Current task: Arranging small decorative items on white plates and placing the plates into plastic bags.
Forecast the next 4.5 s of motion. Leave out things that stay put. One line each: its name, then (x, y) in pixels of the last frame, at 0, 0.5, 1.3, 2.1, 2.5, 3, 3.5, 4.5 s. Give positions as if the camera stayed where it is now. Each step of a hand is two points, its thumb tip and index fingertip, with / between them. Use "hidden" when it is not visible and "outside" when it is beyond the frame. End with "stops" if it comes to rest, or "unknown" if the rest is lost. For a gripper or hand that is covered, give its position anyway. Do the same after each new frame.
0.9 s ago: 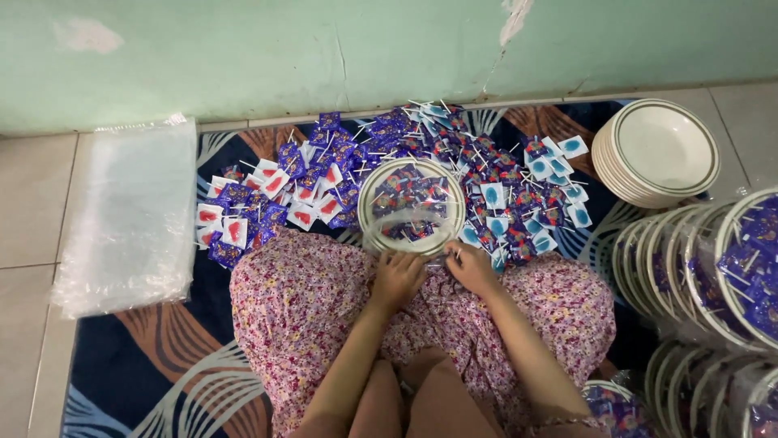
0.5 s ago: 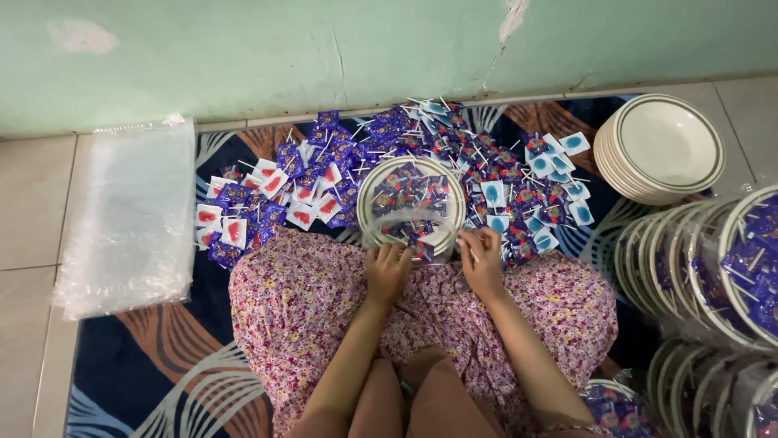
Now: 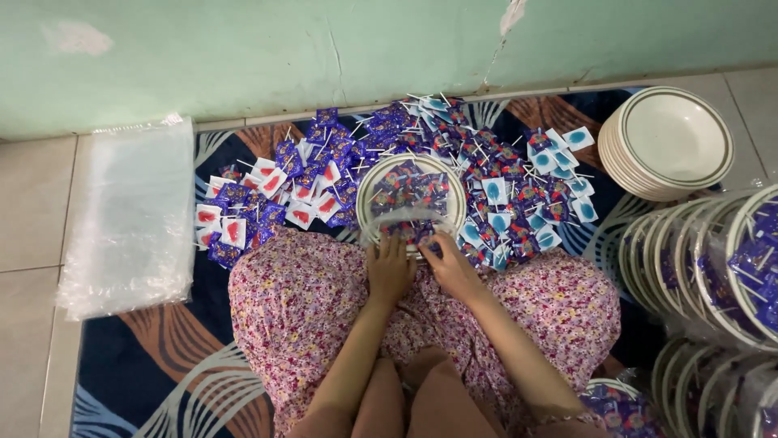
bunch of blue-and-white wrapped lollipops: (585, 209) (585, 209) (585, 209) (582, 207) (579, 200) (575, 209) (574, 221) (571, 221)
right hand: (431, 249)/(421, 244) (429, 235)/(427, 226) (416, 241)/(417, 222) (568, 212)/(578, 207) (576, 211)/(593, 186) (565, 221)/(582, 203) (570, 216)/(580, 209) (565, 220)/(570, 216)

